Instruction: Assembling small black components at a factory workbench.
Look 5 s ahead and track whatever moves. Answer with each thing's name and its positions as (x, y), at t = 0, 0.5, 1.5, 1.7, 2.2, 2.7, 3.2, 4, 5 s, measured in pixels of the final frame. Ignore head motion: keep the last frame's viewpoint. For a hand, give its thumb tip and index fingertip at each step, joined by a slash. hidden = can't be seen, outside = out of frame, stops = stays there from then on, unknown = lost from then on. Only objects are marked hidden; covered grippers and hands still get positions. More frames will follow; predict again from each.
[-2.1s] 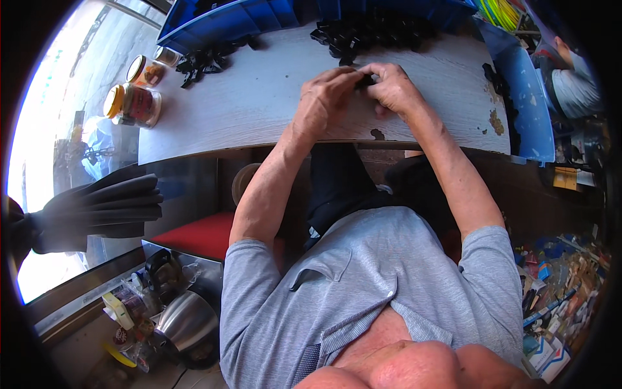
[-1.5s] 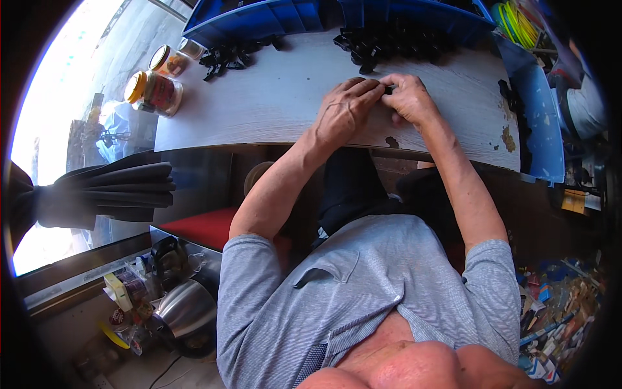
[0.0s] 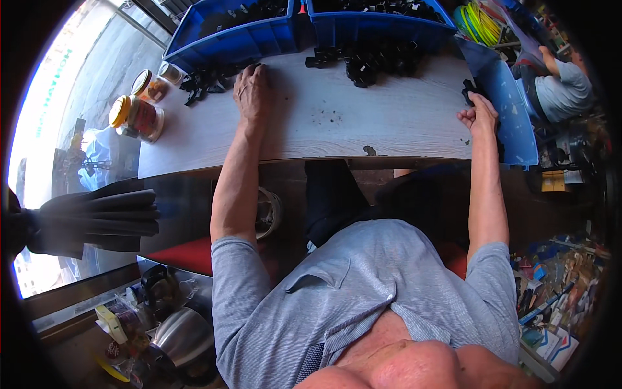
small black plastic insert: (255, 66) (285, 71) (312, 80) (340, 80) (345, 88) (351, 86) (357, 89) (330, 90) (365, 96)
small black plastic housing: hidden (360, 82) (355, 88) (353, 91) (358, 90) (361, 88) (368, 88) (353, 94) (374, 96)
left hand: (266, 76)/(264, 64) (286, 83)/(293, 72) (312, 86)/(312, 73) (339, 86)/(336, 74) (350, 87)/(347, 77) (352, 88)/(353, 80) (356, 92)/(355, 83) (329, 98)/(328, 83) (354, 103)/(368, 93)
right hand: (466, 91)/(468, 91) (388, 91)/(392, 77) (362, 93)/(362, 76) (360, 92)/(359, 82) (361, 91)/(363, 90) (361, 93)/(365, 95) (361, 93)/(365, 96) (356, 102)/(361, 92) (369, 107)/(363, 94)

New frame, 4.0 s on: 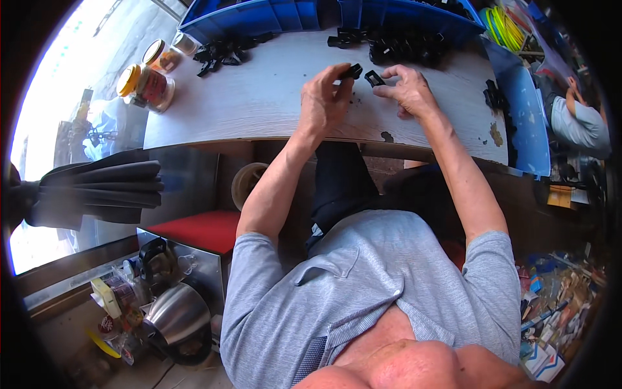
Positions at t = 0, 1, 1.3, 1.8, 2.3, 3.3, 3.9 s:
small black plastic insert: (352, 72) (387, 83) (388, 84) hidden hidden hidden hidden
small black plastic housing: (374, 79) (395, 83) (392, 84) (382, 80) (384, 78) (485, 90) (476, 86)
small black plastic insert: hidden hidden hidden hidden (287, 46) (314, 59) (324, 48)
left hand: (350, 80)/(350, 65) (375, 88)/(390, 80) (373, 94)/(388, 80) (274, 40)/(272, 29) (291, 55)/(295, 43) (308, 66)/(312, 57) (321, 48)/(317, 52)
right hand: (377, 88)/(383, 78) (390, 94)/(384, 81) (389, 93)/(383, 80) (383, 90)/(387, 79) (383, 87)/(388, 78) (478, 81)/(483, 82) (414, 61)/(423, 51)

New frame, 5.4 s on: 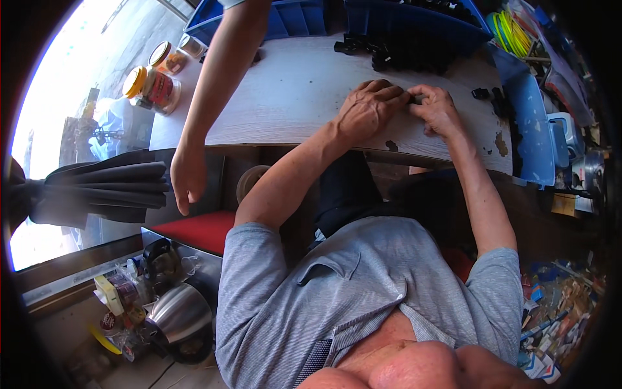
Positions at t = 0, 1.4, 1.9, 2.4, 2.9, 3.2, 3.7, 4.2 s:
small black plastic housing: (416, 99) (493, 87) (490, 81) stops
small black plastic insert: hidden (310, 76) (314, 74) (310, 69) (312, 72) (329, 81) (408, 95) (427, 106)
small black plastic housing: hidden hidden (442, 70) (447, 77) (447, 79) (450, 91) (432, 103) (435, 108)
left hand: (392, 107)/(410, 93) (303, 83)/(311, 68) (304, 80)/(307, 68) (306, 76)/(305, 65) (307, 80)/(308, 67) (321, 88)/(325, 76) (395, 99)/(403, 88) (412, 117)/(430, 104)
right hand: (409, 107)/(407, 95) (486, 88)/(488, 90) (435, 69)/(445, 72) (448, 75)/(448, 78) (449, 81)/(452, 83) (451, 94)/(455, 91) (432, 110)/(434, 100) (428, 116)/(422, 103)

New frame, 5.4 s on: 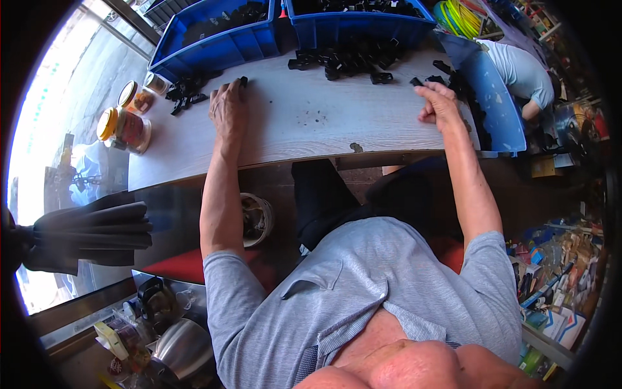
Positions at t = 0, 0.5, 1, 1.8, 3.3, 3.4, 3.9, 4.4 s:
small black plastic housing: (418, 84) (436, 81) stops
small black plastic insert: (242, 83) (295, 94) (314, 98) (360, 98) hidden hidden hidden hidden
small black plastic housing: (382, 78) (382, 78) (374, 80) (369, 100) (365, 93) (369, 92) (415, 67) (424, 53)
small black plastic insert: hidden hidden hidden hidden (203, 100) (209, 92) (235, 88) (275, 88)
left hand: (237, 90)/(235, 81) (286, 104)/(288, 91) (304, 108)/(305, 95) (350, 101)/(357, 90) (206, 101)/(202, 89) (215, 99)/(212, 87) (231, 91)/(233, 82) (272, 103)/(275, 81)
right hand: (416, 86)/(420, 84) (400, 88)/(405, 76) (375, 90)/(379, 73) (373, 108)/(371, 97) (372, 102)/(376, 94) (373, 101)/(378, 93) (419, 74)/(421, 75) (401, 71)/(405, 58)

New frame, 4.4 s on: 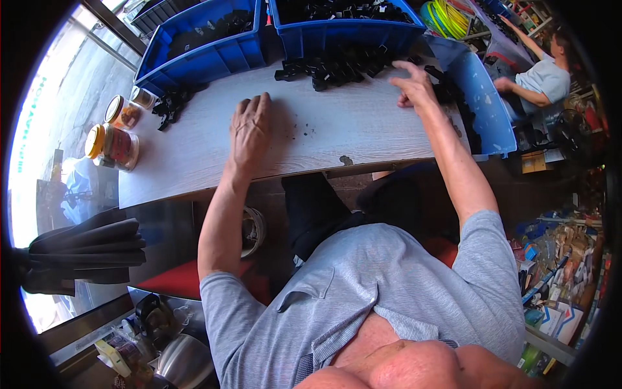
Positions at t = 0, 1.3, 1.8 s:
small black plastic insert: (264, 99) (361, 107) (367, 108)
left hand: (261, 115)/(264, 92) (353, 108)/(360, 95) (357, 122)/(369, 101)
right hand: (391, 78)/(395, 64) (369, 114)/(368, 102) (373, 116)/(367, 105)

